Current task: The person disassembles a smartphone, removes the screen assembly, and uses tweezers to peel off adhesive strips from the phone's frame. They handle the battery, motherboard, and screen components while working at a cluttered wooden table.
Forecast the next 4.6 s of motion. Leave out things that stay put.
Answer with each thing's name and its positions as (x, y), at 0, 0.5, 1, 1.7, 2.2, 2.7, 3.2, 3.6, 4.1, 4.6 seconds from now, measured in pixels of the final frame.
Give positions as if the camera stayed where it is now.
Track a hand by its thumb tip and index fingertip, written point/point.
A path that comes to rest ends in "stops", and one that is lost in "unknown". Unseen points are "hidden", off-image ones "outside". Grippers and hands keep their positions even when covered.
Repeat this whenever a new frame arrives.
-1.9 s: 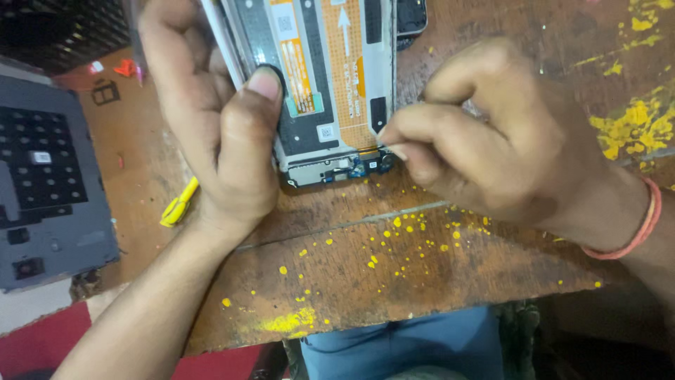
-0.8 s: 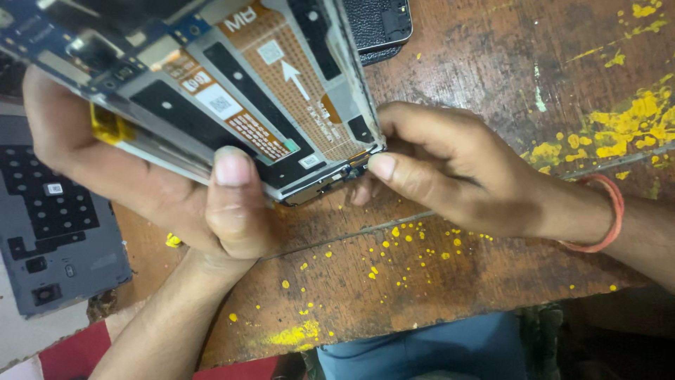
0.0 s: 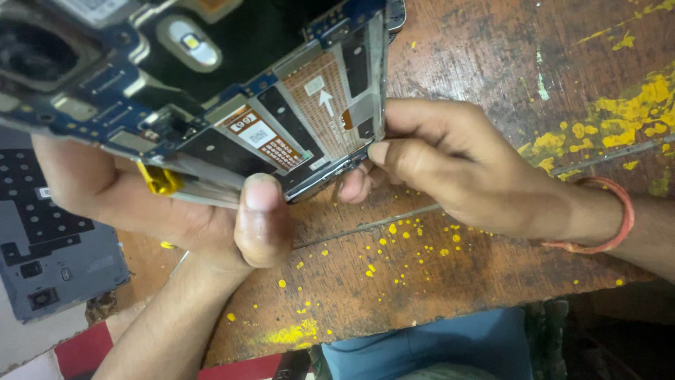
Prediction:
opened smartphone chassis: (243, 90) (247, 91) (233, 97) (254, 73) (260, 64) (259, 60) (265, 66) (279, 70) (321, 77) (308, 76)
white battery with yellow edges: hidden hidden hidden hidden hidden hidden (180, 79) (198, 87) (240, 104) (244, 93)
right hand: (384, 149)/(347, 166) (387, 158)/(352, 171) (378, 159)/(341, 173) (379, 155)/(336, 164) (384, 160)/(338, 158) (380, 154)/(330, 151) (378, 164)/(363, 148) (376, 166)/(372, 151) (368, 167)/(373, 151) (368, 159)/(362, 143)

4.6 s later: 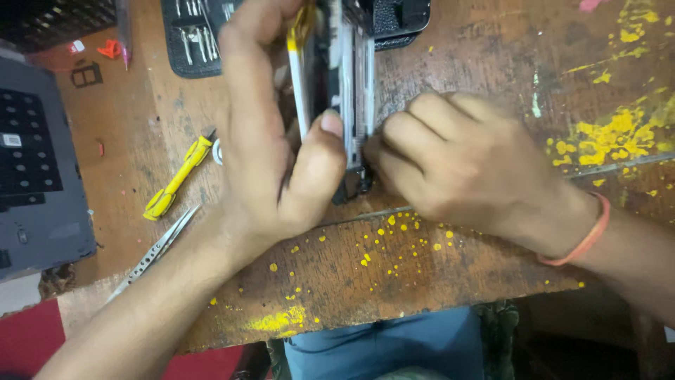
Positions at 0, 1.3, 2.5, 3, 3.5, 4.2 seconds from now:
opened smartphone chassis: (353, 74) (468, 134) (428, 185) (417, 202) (351, 211) (345, 204)
white battery with yellow edges: (301, 79) (344, 145) (200, 176) stops
left hand: (321, 128)/(276, 22) (358, 178)/(364, 105) (398, 310)/(344, 176) (293, 164)/(282, 75) (317, 191)/(294, 101) (316, 186)/(292, 107)
right hand: (390, 160)/(386, 144) (523, 40)/(497, 15) (492, 160)/(528, 122) (479, 231)/(434, 165) (428, 190)/(421, 161) (340, 143)/(341, 134)

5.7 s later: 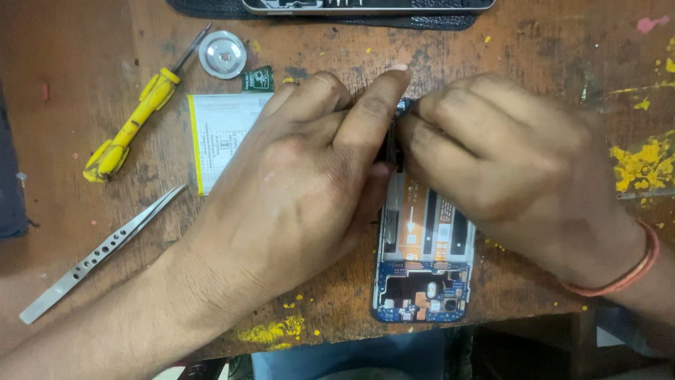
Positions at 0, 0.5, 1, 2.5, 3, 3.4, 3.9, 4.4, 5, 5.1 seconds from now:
opened smartphone chassis: (425, 211) (426, 211) (427, 215) (451, 222) (424, 214) (436, 218) (437, 214) (439, 215) (442, 219) (443, 221)
thin black adhesive strip: hidden hidden hidden hidden hidden hidden hidden (454, 149) (469, 158) (473, 163)
left hand: (375, 175)/(395, 69) (373, 175)/(397, 68) (375, 173)/(401, 66) (430, 163)/(422, 137) (434, 152)/(408, 147) (429, 154)/(439, 120) (429, 190)/(467, 142) (422, 164)/(438, 156) (421, 182)/(442, 174) (424, 189)/(448, 178)
right hand: (427, 141)/(421, 127) (428, 128)/(425, 114) (434, 133)/(419, 105) (477, 100)/(466, 85) (468, 98)/(475, 83) (474, 113)/(470, 90) (462, 103)/(497, 86) (466, 103)/(481, 80) (470, 100)/(484, 80) (474, 100)/(485, 79)

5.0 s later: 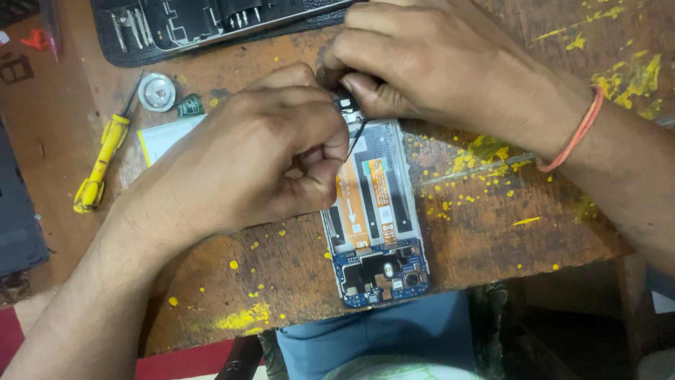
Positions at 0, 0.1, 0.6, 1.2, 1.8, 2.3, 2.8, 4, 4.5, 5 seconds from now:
thin black adhesive strip: (356, 139) (360, 143) (365, 138) (334, 112) (350, 116) (338, 69) (336, 51) hidden hidden hidden
left hand: (321, 169)/(322, 157) (322, 174)/(326, 159) (320, 179)/(318, 155) (281, 128)/(291, 123) (305, 134)/(314, 92) (303, 87)/(300, 72) (281, 81)/(281, 69) (252, 69)/(247, 61) (245, 71)/(239, 63) (269, 69)/(258, 43)
right hand: (349, 91)/(347, 72) (353, 91)/(345, 72) (365, 82)/(357, 66) (384, 120)/(365, 105) (385, 111)/(376, 100) (377, 61)/(376, 49) (386, 46)/(392, 26) unknown

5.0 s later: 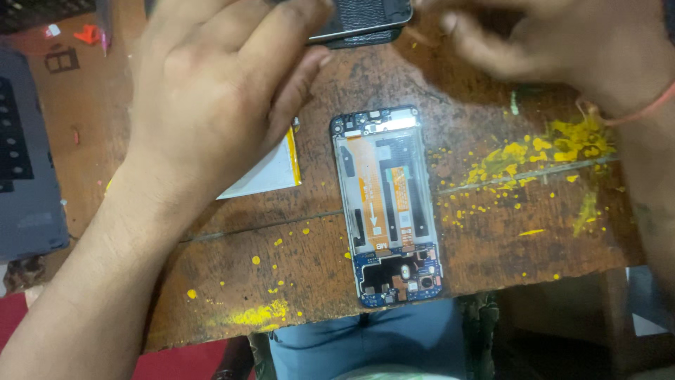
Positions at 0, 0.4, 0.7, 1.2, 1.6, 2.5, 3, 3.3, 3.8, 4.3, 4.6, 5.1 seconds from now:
opened smartphone chassis: (386, 205) (394, 208) (390, 200) (387, 200) (390, 197) outside (418, 37) (402, 57) (400, 64) stops
left hand: (305, 73)/(297, 49) (373, 214)/(385, 139) (377, 154)/(354, 110) (370, 130)/(343, 98) (365, 129)/(333, 93) (350, 67)/outside (361, 52)/(342, 0) (363, 59)/(358, 18) (357, 58)/(352, 31) (358, 49)/(354, 32) (355, 51)/(347, 35) (349, 46)/(341, 28)
right hand: (444, 47)/(444, 29) (429, 141)/(393, 92) (417, 131)/(416, 84) (422, 204)/(468, 147) (410, 188)/(447, 146) outside (434, 46)/(420, 24) (421, 73)/(409, 39) (413, 80)/(404, 45) (411, 80)/(401, 37) stops

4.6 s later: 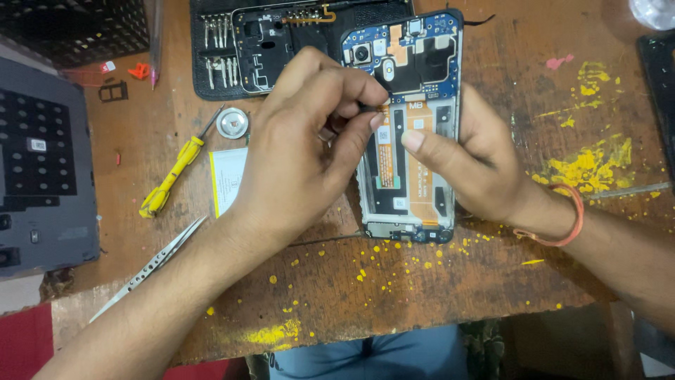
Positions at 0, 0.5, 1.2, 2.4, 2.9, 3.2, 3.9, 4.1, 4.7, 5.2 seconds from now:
opened smartphone chassis: (407, 129) (406, 128) (408, 128) (413, 120) (420, 104) (422, 103) (473, 124) (513, 193) outside outside
left hand: (374, 116)/(369, 105) (369, 113)/(365, 101) (377, 123)/(369, 107) (364, 169)/(371, 157) (387, 176)/(398, 154) (380, 169)/(398, 134) (432, 194)/(403, 141) (435, 269)/(415, 218) outside outside
right hand: (417, 139)/(410, 103) (413, 139)/(410, 105) (419, 145)/(415, 110) (420, 129)/(419, 103) (435, 104)/(427, 80) (437, 104)/(428, 80) (493, 125)/(464, 93) (530, 204)/(493, 165) outside outside

